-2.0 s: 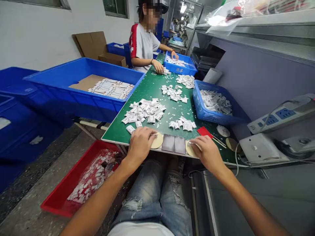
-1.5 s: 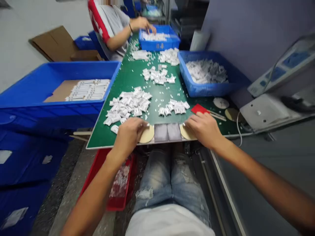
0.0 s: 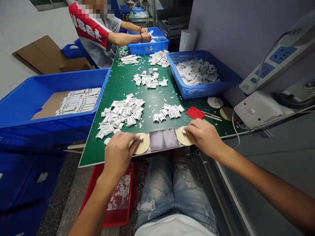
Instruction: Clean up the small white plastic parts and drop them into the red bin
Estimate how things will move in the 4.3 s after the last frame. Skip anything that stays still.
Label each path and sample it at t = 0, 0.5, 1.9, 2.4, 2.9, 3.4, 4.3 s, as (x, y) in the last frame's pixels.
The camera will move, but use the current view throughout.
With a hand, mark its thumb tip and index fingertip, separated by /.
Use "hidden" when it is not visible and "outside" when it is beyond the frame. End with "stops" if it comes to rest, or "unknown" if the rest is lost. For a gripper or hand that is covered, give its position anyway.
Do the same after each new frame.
small white plastic part: (140, 138) (141, 136) (135, 138) (122, 140) (109, 142) (112, 141) (112, 142)
small white plastic part: (185, 132) (186, 132) (182, 133) (185, 136) (199, 119) (198, 118) (199, 122)
left hand: (137, 146)/(136, 145) (137, 146)/(135, 147) (134, 142)/(139, 138) (134, 147)/(136, 145) (112, 141)/(113, 135) (112, 141)/(113, 136) (112, 142)/(111, 133)
right hand: (188, 134)/(187, 135) (192, 139)/(190, 140) (185, 135)/(183, 134) (186, 138)/(184, 136) (203, 120)/(200, 116) (200, 119)/(199, 119) (200, 122)/(200, 115)

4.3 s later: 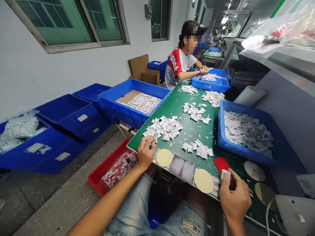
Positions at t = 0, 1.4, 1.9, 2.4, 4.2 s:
small white plastic part: (153, 142) (155, 142) (165, 150) (165, 144) (144, 134)
small white plastic part: (225, 175) (227, 176) (210, 175) (211, 170) hidden
left hand: (153, 142)/(155, 137) (156, 147)/(153, 139) (166, 151)/(168, 149) (167, 148)/(168, 146) (144, 135)/(146, 131)
right hand: (226, 176)/(230, 170) (223, 175)/(228, 173) (210, 177)/(209, 170) (210, 171)/(208, 170) (179, 156)/(182, 153)

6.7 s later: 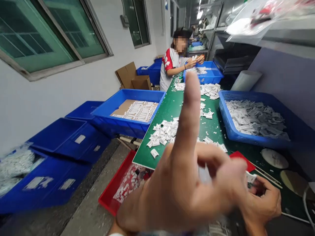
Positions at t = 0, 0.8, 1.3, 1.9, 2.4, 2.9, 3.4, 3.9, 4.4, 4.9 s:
small white plastic part: hidden (153, 156) (156, 151) (179, 167) (179, 165) (182, 163) (174, 156) (177, 163) (178, 163) (168, 155)
small white plastic part: (251, 178) (234, 176) (225, 179) (225, 182) (224, 178) (225, 175) (236, 171) (221, 173) (224, 174) (243, 176)
right hand: (242, 177)/(257, 176) (240, 176)/(241, 173) (232, 182)/(227, 178) (236, 184)/(228, 185) (233, 183)/(227, 185) (231, 182)/(227, 185) (236, 173)/(233, 168) (229, 179)/(225, 178) (231, 182)/(226, 181) (241, 179)/(238, 172)

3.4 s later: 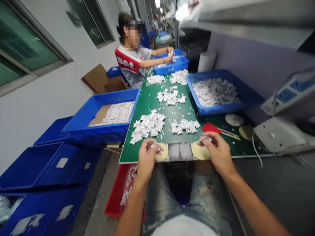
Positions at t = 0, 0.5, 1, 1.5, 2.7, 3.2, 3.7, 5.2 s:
small white plastic part: (154, 144) (160, 149) (161, 149) (149, 145) (164, 156) hidden hidden hidden
small white plastic part: (204, 138) (197, 145) (199, 145) (210, 141) (198, 161) (188, 131) hidden hidden
small white plastic part: hidden hidden hidden hidden hidden hidden (130, 145) (200, 154)
left hand: (158, 145)/(157, 142) (161, 153)/(162, 150) (161, 152)/(162, 153) (148, 143)/(145, 141) (167, 153)/(166, 154) (163, 134)/(163, 131) (132, 149)/(131, 144) (159, 155)/(162, 155)
right hand: (204, 140)/(202, 137) (203, 147)/(200, 148) (204, 149)/(202, 150) (209, 144)/(206, 139) (203, 160)/(199, 158) (192, 135)/(189, 132) (176, 164)/(171, 155) (201, 153)/(197, 151)

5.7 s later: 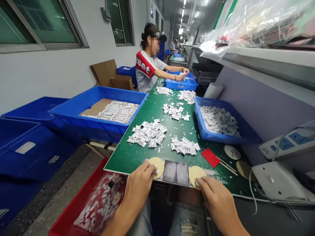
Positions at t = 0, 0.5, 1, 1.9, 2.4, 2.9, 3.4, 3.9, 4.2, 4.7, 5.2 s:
small white plastic part: (155, 171) (142, 158) (158, 162) (149, 180) (153, 165) (155, 167) (145, 164) (158, 163) (157, 167) (145, 149) (140, 146)
small white plastic part: (197, 183) (217, 171) (196, 172) (198, 190) (199, 174) (200, 175) (217, 179) (204, 170) (202, 175) (199, 165) (188, 154)
left hand: (154, 167)/(157, 169) (142, 160)/(147, 152) (154, 168)/(157, 167) (149, 178)/(156, 172) (153, 166)/(154, 164) (155, 166)/(155, 166) (146, 170)/(146, 165) (157, 161)/(156, 157) (160, 165)/(159, 159) (147, 150)/(145, 146) (141, 147)/(140, 144)
right hand: (202, 180)/(197, 176) (212, 177)/(209, 166) (202, 180)/(198, 177) (202, 191)/(198, 186) (202, 176)/(199, 173) (203, 174)/(200, 174) (219, 185)/(213, 176) (204, 173)/(199, 165) (204, 170)/(201, 166) (200, 163)/(198, 161) (193, 156)/(187, 148)

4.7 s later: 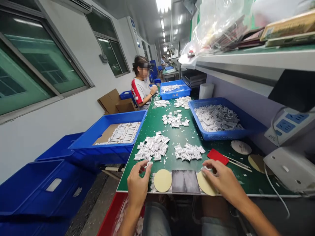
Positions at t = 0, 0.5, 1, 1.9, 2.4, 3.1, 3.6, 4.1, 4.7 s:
small white plastic part: (205, 169) (187, 160) hidden hidden hidden hidden hidden hidden hidden
small white plastic part: hidden hidden hidden hidden hidden hidden (136, 160) (139, 163) (200, 187)
left hand: (149, 165)/(148, 162) (145, 163)/(145, 160) (146, 164)/(145, 160) (146, 160)/(146, 155) (136, 163)/(135, 160) (137, 165)/(136, 159) (137, 165)/(138, 164) (139, 169)/(139, 168) (163, 160)/(159, 153)
right hand: (204, 168)/(203, 166) (191, 162)/(187, 154) (217, 171)/(223, 181) (234, 165)/(227, 170) unknown

